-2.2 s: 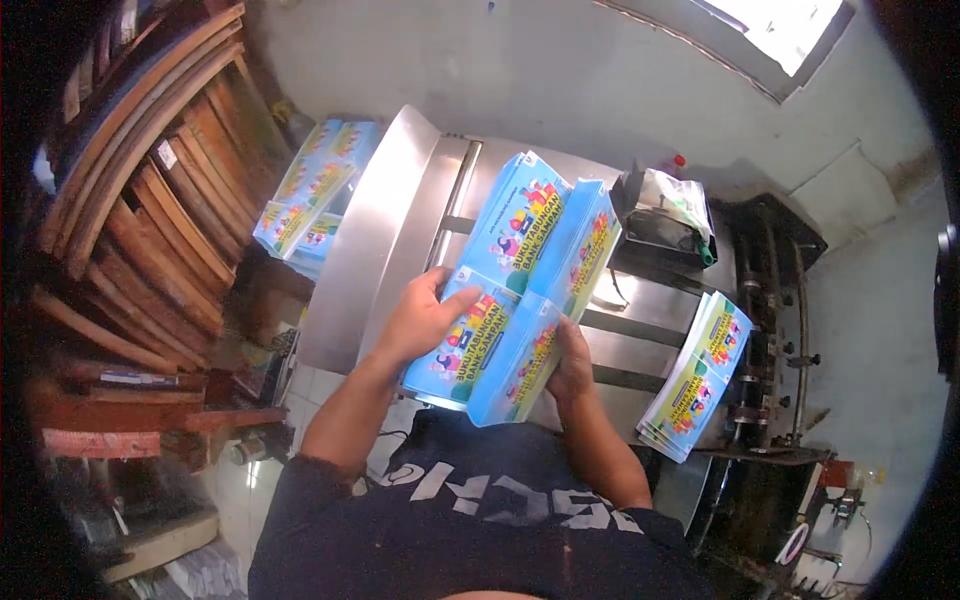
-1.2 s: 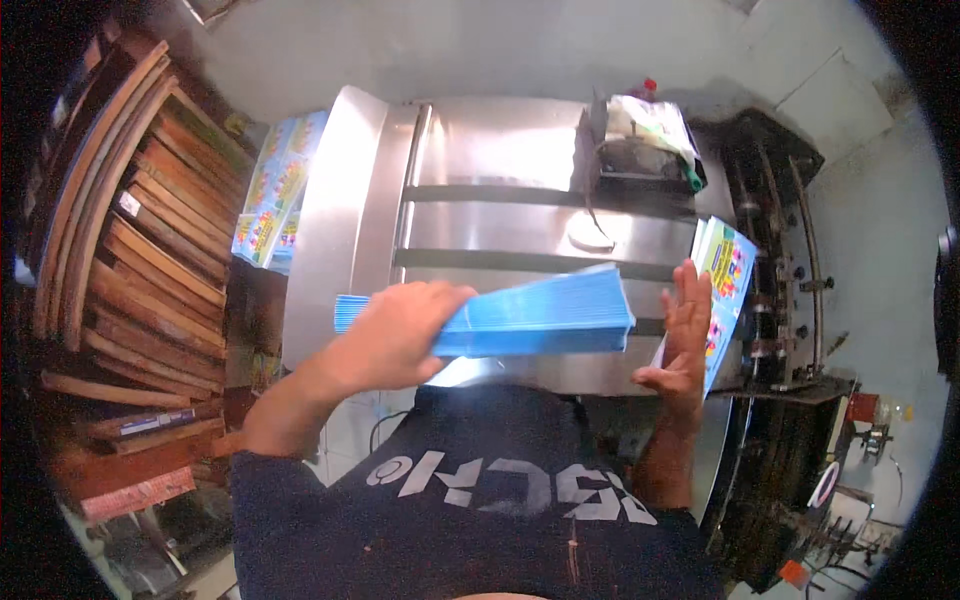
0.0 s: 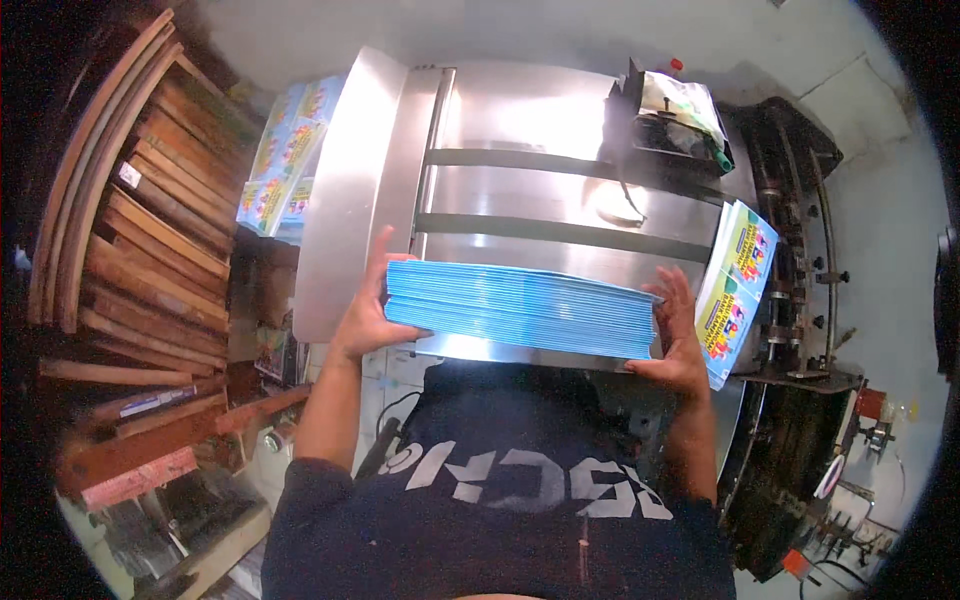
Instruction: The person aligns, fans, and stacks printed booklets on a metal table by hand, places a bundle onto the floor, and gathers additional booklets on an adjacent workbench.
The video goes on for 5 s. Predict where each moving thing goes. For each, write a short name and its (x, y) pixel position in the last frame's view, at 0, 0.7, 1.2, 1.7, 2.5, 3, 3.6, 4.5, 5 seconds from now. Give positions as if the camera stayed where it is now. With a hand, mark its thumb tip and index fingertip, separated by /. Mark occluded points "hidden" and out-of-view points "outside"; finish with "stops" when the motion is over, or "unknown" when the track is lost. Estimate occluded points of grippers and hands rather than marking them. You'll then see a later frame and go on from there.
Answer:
stack of blue printed booklets: (519, 307) (519, 319) (519, 321) (516, 320) (508, 321) (513, 316) (512, 315) (603, 175) (777, 339)
stack of blue printed booklets: hidden hidden hidden hidden hidden hidden hidden (524, 330) (476, 206)
left hand: (425, 341)/(393, 232) (438, 361)/(393, 254) (437, 362)/(392, 257) (435, 365)/(401, 270) (442, 363)/(403, 265) (441, 355)/(399, 259) (441, 355)/(395, 259) (453, 335)/(432, 283) (394, 193)/(391, 211)
right hand: (620, 366)/(661, 272) (605, 357)/(644, 289) (644, 403)/(647, 281) (591, 312)/(598, 220) (578, 322)/(569, 238) (582, 298)/(571, 234) (585, 318)/(566, 236) (658, 243)/(673, 214) (767, 402)/(791, 386)

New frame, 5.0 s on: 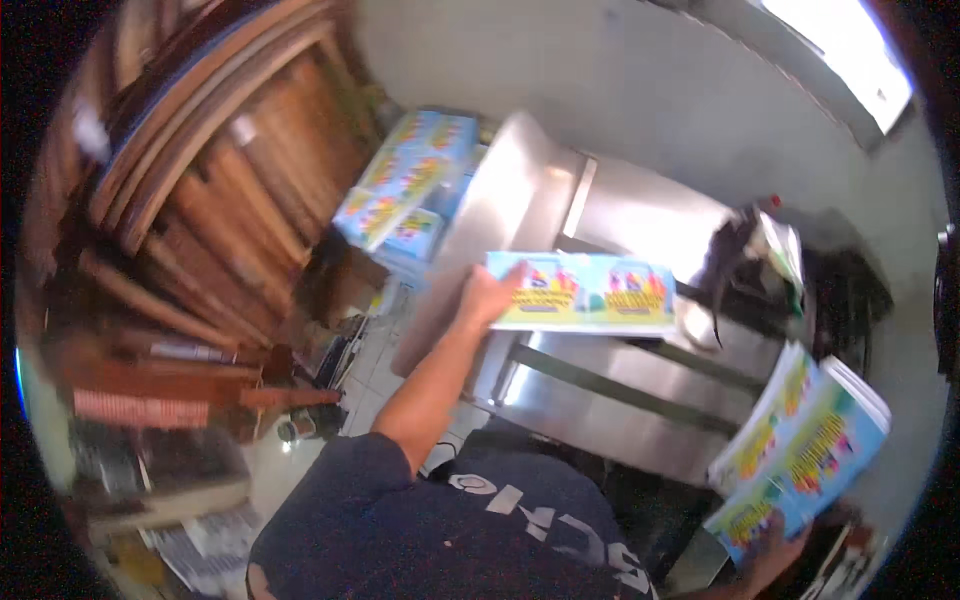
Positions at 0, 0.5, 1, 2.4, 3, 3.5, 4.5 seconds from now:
stack of blue printed booklets: (799, 462) (653, 505) (540, 530) (498, 448) (497, 441) (521, 432) (584, 382)
stack of blue printed booklets: (579, 292) (559, 267) (616, 332) stops
left hand: (510, 259)/(497, 272) (495, 262)/(463, 224) (529, 527)/(545, 520) (499, 453)/(503, 444) (501, 446)/(504, 438) (526, 434)/(526, 425) (578, 374)/(576, 375)
right hand: (779, 514)/(800, 503) (634, 568)/(659, 556) (530, 550)/(546, 539) (487, 458)/(499, 458) (497, 451)/(502, 448) (513, 449)/(518, 447) (567, 449)/(588, 445)

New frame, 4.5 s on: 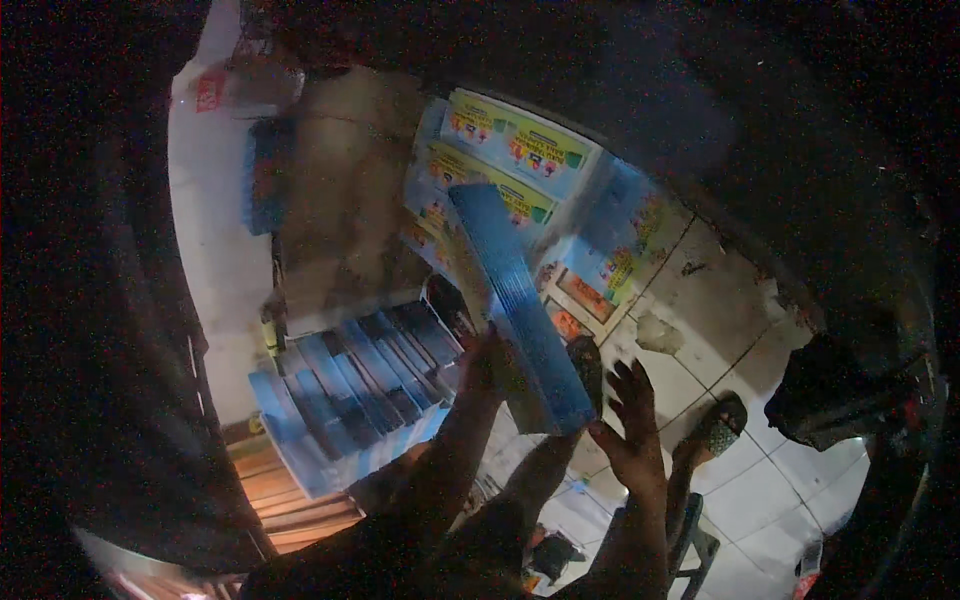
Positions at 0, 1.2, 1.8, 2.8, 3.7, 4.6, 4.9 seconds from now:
stack of blue printed booklets: (518, 312) (486, 138) (496, 141) hidden hidden hidden hidden
stack of blue printed booklets: (156, 453) (156, 453) (156, 453) (156, 453) (223, 407) (143, 458) (157, 484)
thin stack of blue printed booklets: hidden hidden hidden hidden (113, 72) (153, 492) hidden
left hand: (483, 329)/(498, 325) (475, 140)/(483, 130) (479, 123)/(468, 125) outside (231, 444)/(240, 416) (151, 479)/(173, 445) (194, 517)/(170, 459)
right hand: (582, 433)/(626, 363) (577, 449)/(598, 422) (573, 450)/(593, 420) (638, 471)/(668, 456) (182, 8)/outside (155, 489)/(153, 472) (139, 451)/(79, 402)

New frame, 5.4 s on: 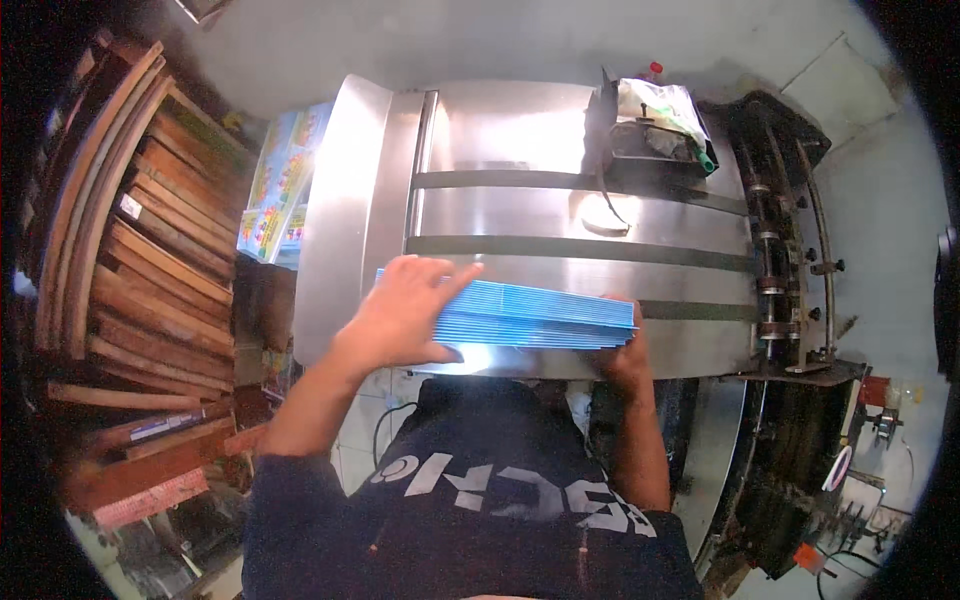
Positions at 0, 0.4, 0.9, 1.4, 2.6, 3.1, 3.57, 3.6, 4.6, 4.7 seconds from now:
stack of blue printed booklets: (507, 312) (497, 313) (503, 306) (501, 306) (502, 320) (501, 307) (501, 305) (503, 308) (595, 392) (641, 475)
left hand: (454, 345)/(475, 268) (383, 349)/(385, 254) (381, 295)/(385, 256) (415, 346)/(376, 260) (398, 314)/(399, 278) (400, 297)/(400, 268) (406, 298)/(400, 260) (408, 300)/(400, 259) (530, 379)/(536, 318) (590, 467)/(620, 420)
right hand: (575, 339)/(605, 297) (567, 352)/(629, 281) (576, 341)/(629, 290) (569, 350)/(626, 292) (598, 364)/(605, 320) (574, 356)/(554, 326) (565, 368)/(553, 343) (563, 370)/(553, 346) (552, 580)/(567, 579) outside

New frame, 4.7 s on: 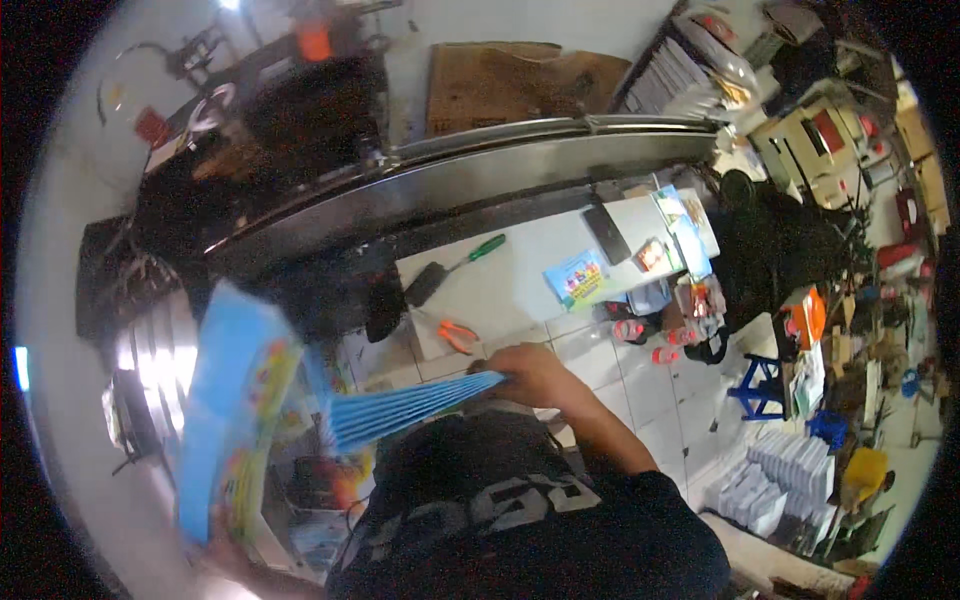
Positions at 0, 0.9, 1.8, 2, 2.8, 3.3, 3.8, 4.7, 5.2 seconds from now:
stack of blue printed booklets: (237, 412) (460, 364) (557, 382) (569, 378) (550, 355) (582, 343) (590, 341) (532, 388) (543, 357)
single blue and yellow booklet: (576, 277) (576, 277) (576, 277) (576, 277) (667, 238) (681, 237) (688, 230) stops
green lighter: hidden (671, 252) (671, 252) (671, 252) (671, 252) (671, 252) (663, 252) (476, 280) (488, 275)
orange cigarette pack: (650, 255) (650, 255) (650, 255) (650, 255) (650, 255) (650, 255) (645, 250) (478, 289) (488, 288)
left hand: (213, 498)/(180, 494) (426, 339)/(429, 332) (581, 371)/(558, 365) (586, 368)/(560, 365) (552, 350)/(537, 350) (589, 335)/(568, 338) (597, 330)/(577, 332) (532, 384)/(522, 383) (549, 351)/(530, 354)
right hand: (488, 397)/(490, 375) (514, 380)/(511, 355) (585, 379)/(562, 362) (596, 365)/(574, 353) (660, 246)/(670, 243) (671, 252)/(685, 239) (648, 265)/(657, 249) (478, 302)/(464, 268) (591, 248)/(609, 222)

